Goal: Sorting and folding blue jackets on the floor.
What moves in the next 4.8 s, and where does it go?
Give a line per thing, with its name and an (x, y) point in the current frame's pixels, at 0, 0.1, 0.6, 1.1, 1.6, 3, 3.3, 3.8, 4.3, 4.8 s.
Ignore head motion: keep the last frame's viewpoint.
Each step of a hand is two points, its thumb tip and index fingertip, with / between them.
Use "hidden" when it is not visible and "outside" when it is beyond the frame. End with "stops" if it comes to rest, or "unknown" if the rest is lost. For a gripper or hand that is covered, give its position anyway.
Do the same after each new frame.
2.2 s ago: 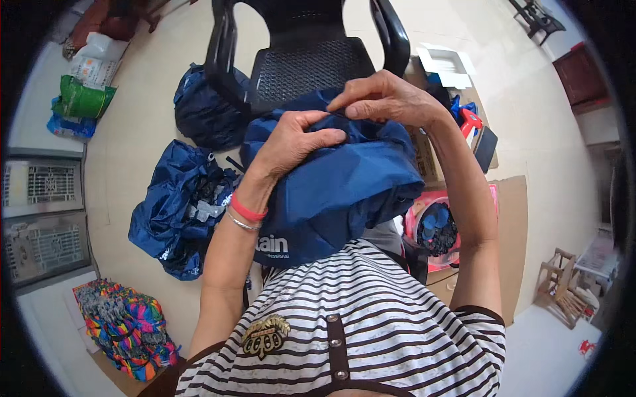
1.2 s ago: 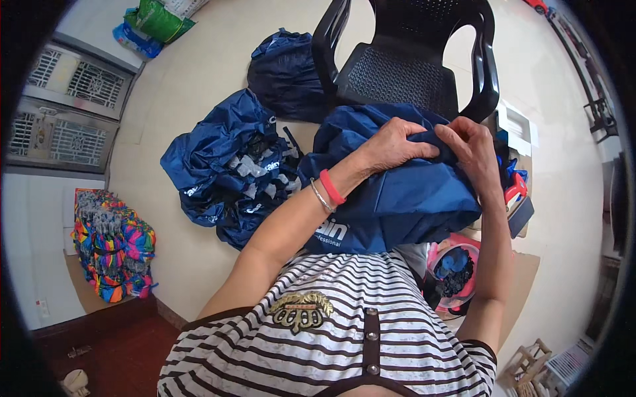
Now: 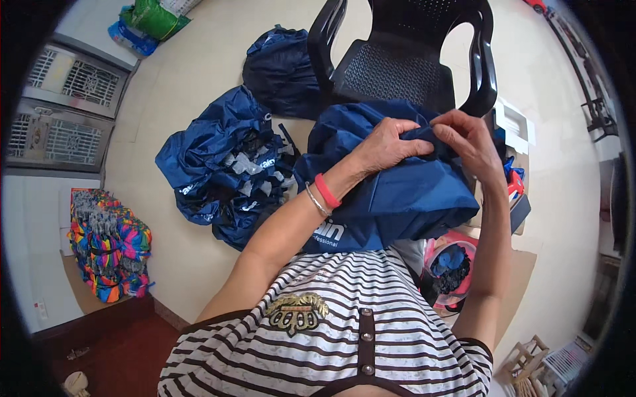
blue jacket with white logo: (388, 181) (387, 181) (385, 181) (383, 189) (241, 138) (225, 180) (221, 176) (221, 170) (217, 158) (217, 158)
black plastic chair: (399, 57) (399, 57) (399, 57) (399, 57) (399, 57) (397, 42) (402, 48) (403, 48) (413, 45) (405, 43)
left hand: (431, 150)/(428, 144) (431, 149)/(427, 143) (425, 147)/(422, 143) (408, 174)/(403, 141) (225, 183)/(221, 159) (235, 187)/(231, 179) (231, 193)/(228, 184) (225, 197)/(221, 189) (288, 100)/(293, 89) (306, 68)/(303, 69)
right hand: (436, 125)/(440, 130) (436, 125)/(440, 130) (433, 125)/(439, 127) (437, 124)/(434, 131) (435, 142)/(424, 134) (392, 97)/(389, 84) (388, 90)/(391, 77) (376, 109)/(370, 80) (383, 97)/(381, 67) (375, 93)/(374, 65)

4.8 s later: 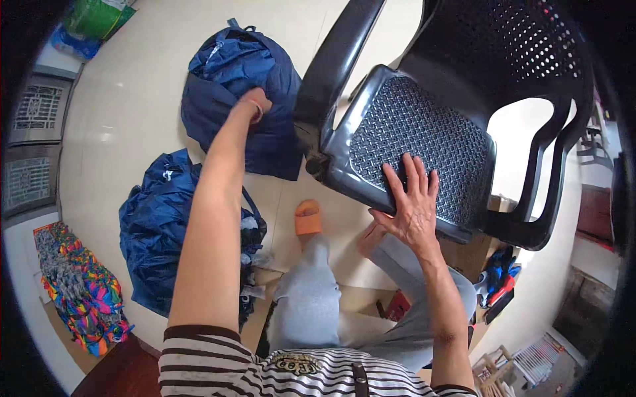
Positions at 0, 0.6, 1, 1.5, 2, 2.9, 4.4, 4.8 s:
black plastic chair: (442, 111) (457, 124) (446, 120) stops
large navy fabric sack: (243, 104) (253, 140) (253, 228) (237, 234) (228, 228) (223, 221) (235, 159) (235, 159)
bundle of blue jackets: (238, 62) (251, 106) (265, 200) (252, 200) (246, 208) (241, 222) (262, 186) (254, 189)
left hand: (268, 101)/(264, 99) (272, 214)/(252, 212) (268, 307)/(251, 306) (243, 280)/(240, 275) (235, 320)/(232, 316) (236, 286)/(227, 282) (266, 225)/(261, 208) (270, 222)/(265, 213)
right hand: (381, 212)/(389, 165) (389, 211)/(401, 169) (385, 208)/(396, 169) (260, 287)/(241, 257) (288, 236)/(286, 238) (265, 204)/(268, 185) (263, 161)/(277, 137) (255, 178)/(265, 162)

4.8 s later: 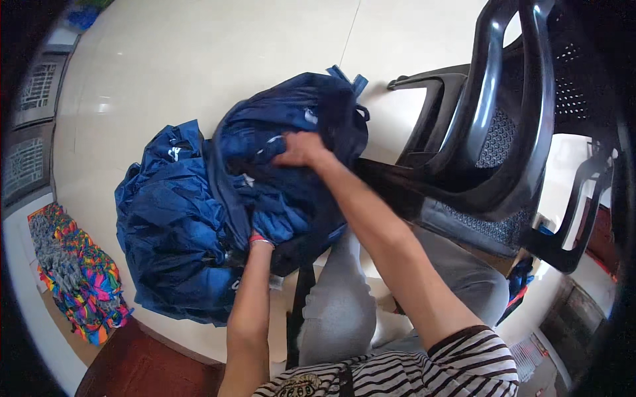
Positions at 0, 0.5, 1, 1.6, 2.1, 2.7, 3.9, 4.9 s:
large navy fabric sack: (293, 164) (293, 164) (293, 164) (293, 164) (293, 164) (293, 164) (303, 192) (268, 188)
bundle of blue jackets: (273, 174) (263, 200) (227, 234) (246, 385) hidden (546, 213) (512, 227) (512, 227)
bundle of blue jackets: hidden hidden hidden hidden hidden hidden (323, 191) (285, 175)
left hand: (290, 213)/(283, 200) (287, 228)/(276, 202) (194, 263)/(168, 241) outside unknown
right hand: (277, 163)/(287, 141) (264, 212)/(267, 188) (219, 322)/(208, 270) outside unknown

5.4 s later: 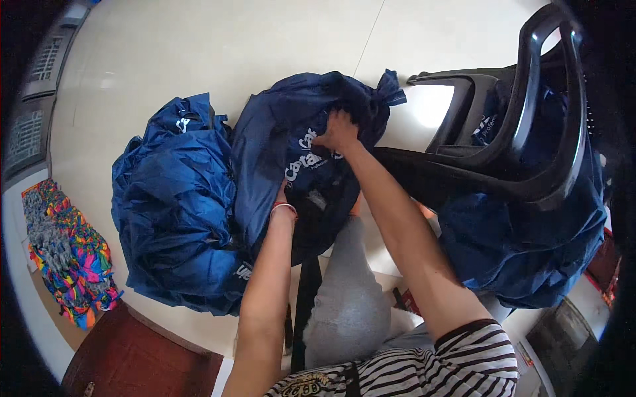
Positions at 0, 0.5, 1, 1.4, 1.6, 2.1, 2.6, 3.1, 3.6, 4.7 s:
large navy fabric sack: (303, 159) (303, 159) (301, 170) (298, 172) (308, 168) (304, 174) (350, 180) (134, 118) (304, 200) (303, 171)
bundle of blue jackets: (310, 159) (320, 160) (301, 172) (311, 166) (319, 160) (295, 167) (280, 178) hidden (597, 299) (546, 196)
left hand: (283, 177)/(288, 176) (293, 184)/(295, 191) (286, 192)/(285, 201) (324, 182)/(318, 171) (310, 200)/(311, 197) (239, 161)/(239, 159) (210, 165)/(235, 152) (210, 212)/(229, 191) (227, 213)/(237, 201) (309, 182)/(313, 178)
right hand: (317, 139)/(335, 107) (331, 132)/(338, 118) (305, 170)/(306, 151) (293, 186)/(293, 154) (306, 161)/(305, 142) (305, 174)/(308, 170) (342, 231)/(352, 223) unknown

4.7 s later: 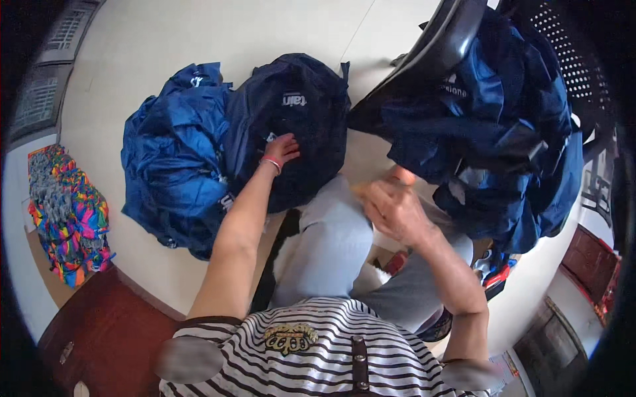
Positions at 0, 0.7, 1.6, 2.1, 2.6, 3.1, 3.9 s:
bundle of blue jackets: (290, 124) (283, 117) (277, 131) (221, 110) (179, 250) (581, 234) (531, 160)
left hand: (289, 136)/(294, 137) (303, 89)/(275, 113) (256, 125)/(261, 124) (160, 147)/(184, 135) (153, 279)/(187, 254) unknown
right hand: (370, 205)/(365, 193) (384, 205)/(378, 186) (390, 189)/(385, 173) (361, 185)/(358, 156) (317, 311)/(276, 305) (576, 267)/(568, 217) (525, 172)/(534, 163)

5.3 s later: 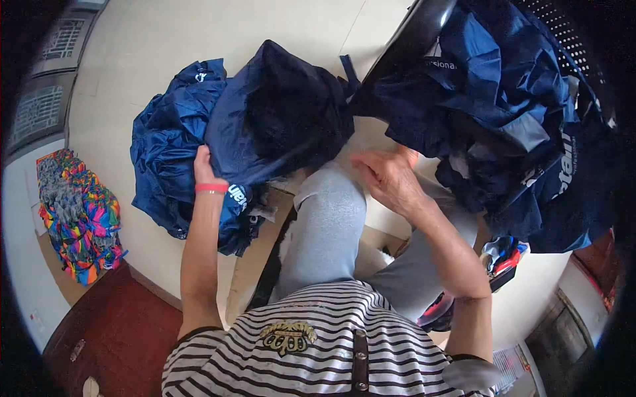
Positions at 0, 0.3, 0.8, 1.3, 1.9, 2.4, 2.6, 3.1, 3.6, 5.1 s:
large navy fabric sack: (278, 114) (263, 122) (262, 147) (254, 123) (264, 200) (185, 245) (155, 309) (116, 300) (111, 315) (274, 71)
bundle of blue jackets: hidden hidden (311, 103) (306, 105) (553, 99) (513, 81) (523, 93) stops
left hand: (210, 143)/(222, 135) (192, 165)/(211, 148) (198, 196)/(204, 171) (170, 145)/(182, 123) (225, 186)/(249, 176) (126, 236)/(137, 213) (84, 314)/(73, 273) (63, 364)/(52, 335) unknown
right hand: (366, 169)/(358, 160) (302, 119)/(301, 112) (297, 115)/(300, 98) (323, 124)/(325, 117) (597, 196)/(605, 171) (552, 155)/(572, 139) (391, 217)/(430, 175) (275, 181)/(258, 149) (226, 152)/(231, 144) (322, 25)/(317, 24)

